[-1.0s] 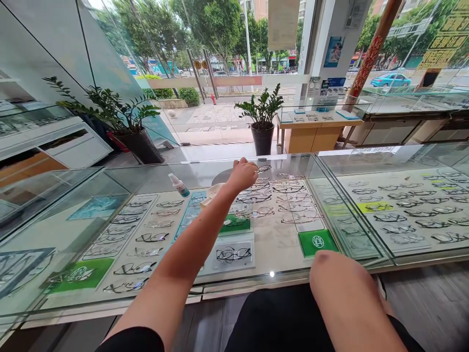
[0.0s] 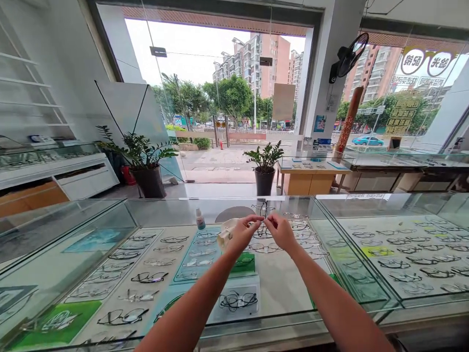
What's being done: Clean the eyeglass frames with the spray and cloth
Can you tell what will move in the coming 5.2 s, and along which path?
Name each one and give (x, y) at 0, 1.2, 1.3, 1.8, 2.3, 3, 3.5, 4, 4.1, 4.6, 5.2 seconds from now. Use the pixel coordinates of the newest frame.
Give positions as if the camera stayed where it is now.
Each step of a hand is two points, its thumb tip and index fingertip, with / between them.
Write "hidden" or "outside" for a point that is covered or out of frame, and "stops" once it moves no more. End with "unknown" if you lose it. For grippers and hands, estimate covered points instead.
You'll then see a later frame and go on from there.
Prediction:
dark thin-rimmed eyeglasses: (263, 213) (266, 211) (266, 211) (244, 208) (262, 211) (270, 213) (269, 210) (268, 211) (267, 212) (261, 223) (269, 215)
small spray bottle: (200, 219) (200, 219) (200, 219) (200, 219) (200, 219) (200, 219) (223, 207) (244, 217) (249, 219) (259, 221) (270, 221)
left hand: (263, 222)/(264, 221) (266, 218)/(263, 223) (262, 216)/(261, 220) (249, 209)/(248, 214) (262, 217)/(262, 219) (212, 212)/(194, 206) (226, 202)/(225, 210) (232, 201)/(238, 227) (236, 202)/(244, 228) (254, 213)/(254, 231) (266, 221)/(256, 236)
right hand: (264, 220)/(269, 227) (266, 219)/(268, 223) (269, 218)/(272, 223) (274, 217)/(278, 225) (261, 225)/(258, 217) (271, 220)/(266, 221) (273, 217)/(267, 219) (269, 218)/(265, 224) (268, 220)/(265, 225) (264, 226)/(261, 233) (271, 217)/(267, 224)

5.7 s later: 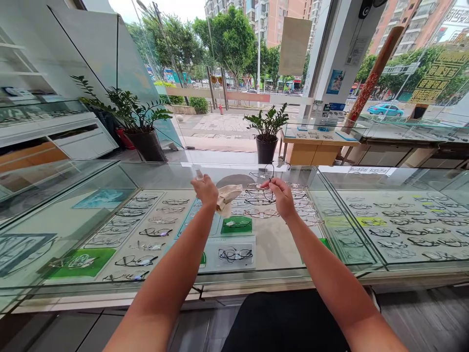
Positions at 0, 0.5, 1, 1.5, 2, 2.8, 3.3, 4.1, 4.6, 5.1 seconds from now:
dark thin-rimmed eyeglasses: (268, 184) (270, 184) (269, 183) (270, 182) (263, 183) (262, 185) stops
beige cleaning cloth: (228, 198) (228, 198) (236, 189) (239, 195) (246, 208) (242, 206) (244, 207) (242, 211) stops
left hand: (205, 175)/(202, 177) (203, 178)/(193, 176) (234, 193)/(233, 192) unknown
right hand: (270, 183)/(264, 188) (270, 183)/(264, 188) (270, 183)/(265, 188) (271, 183)/(265, 188) (267, 186)/(266, 194) (265, 191)/(266, 200) (260, 193)/(262, 204) stops

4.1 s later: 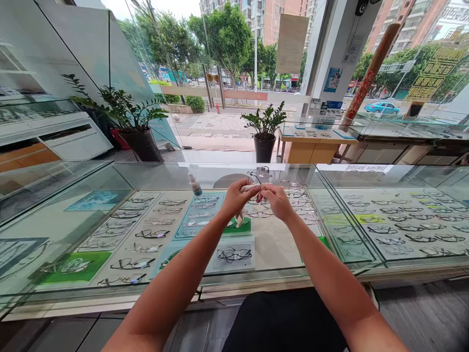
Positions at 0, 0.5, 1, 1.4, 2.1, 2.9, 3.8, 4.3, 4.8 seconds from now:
dark thin-rimmed eyeglasses: (256, 185) (257, 185) (256, 184) (257, 184) (255, 185) (258, 184) (256, 185) (260, 183) (268, 181)
left hand: (260, 187)/(250, 192) (259, 186)/(249, 192) (258, 185)/(248, 193) (253, 180)/(244, 191) (258, 184)/(248, 192) (258, 184)/(247, 192) (252, 179)/(244, 190) (254, 178)/(245, 191) (262, 189)/(252, 198)
right hand: (261, 192)/(260, 203) (261, 191)/(260, 202) (261, 192)/(260, 203) (263, 191)/(261, 202) (261, 193)/(260, 203) (263, 192)/(261, 202) (261, 192)/(261, 204) (263, 188)/(262, 198) (270, 180)/(266, 188)

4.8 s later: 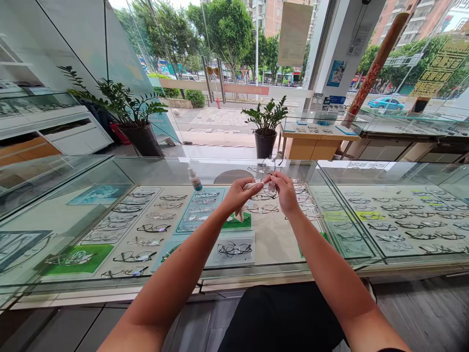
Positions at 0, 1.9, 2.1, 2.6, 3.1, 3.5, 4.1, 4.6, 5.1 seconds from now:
dark thin-rimmed eyeglasses: (268, 177) (267, 176) (266, 177) (262, 177) (260, 177) stops
left hand: (263, 184)/(253, 193) (265, 187)/(262, 192) (267, 190)/(264, 191) (268, 193)/(266, 192) (269, 196)/(264, 195) (265, 189)/(265, 189) (266, 190)/(265, 190) (267, 194)/(266, 192) (267, 193)/(263, 194)
right hand: (271, 176)/(267, 184) (266, 179)/(262, 187) (265, 180)/(261, 188) (263, 181)/(261, 189) (261, 182)/(258, 189) (261, 183)/(256, 187) (261, 184)/(255, 187) stops

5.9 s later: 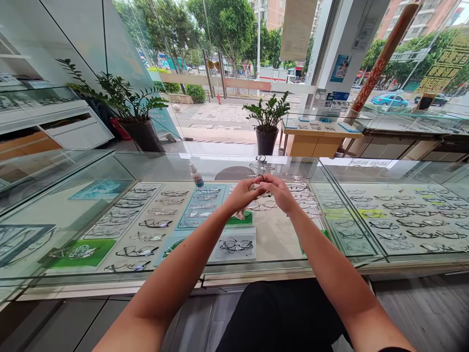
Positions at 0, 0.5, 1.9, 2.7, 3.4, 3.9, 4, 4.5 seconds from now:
beige cleaning cloth: (240, 212) (240, 213) (239, 214) (240, 214) (238, 215) (240, 217) (240, 216) (238, 180)
left hand: (268, 189)/(267, 189) (266, 191)/(262, 194) (267, 191)/(268, 187) (266, 185)/(269, 183) (268, 195)/(260, 197) (264, 199)/(260, 200) (265, 194)/(261, 197) (238, 181)/(241, 182)
right hand: (261, 183)/(256, 184) (257, 187)/(256, 187) (259, 185)/(257, 183) (261, 183)/(257, 182) (256, 189)/(258, 192) (254, 193)/(261, 193) (256, 190)/(260, 191) (272, 169)/(266, 175)

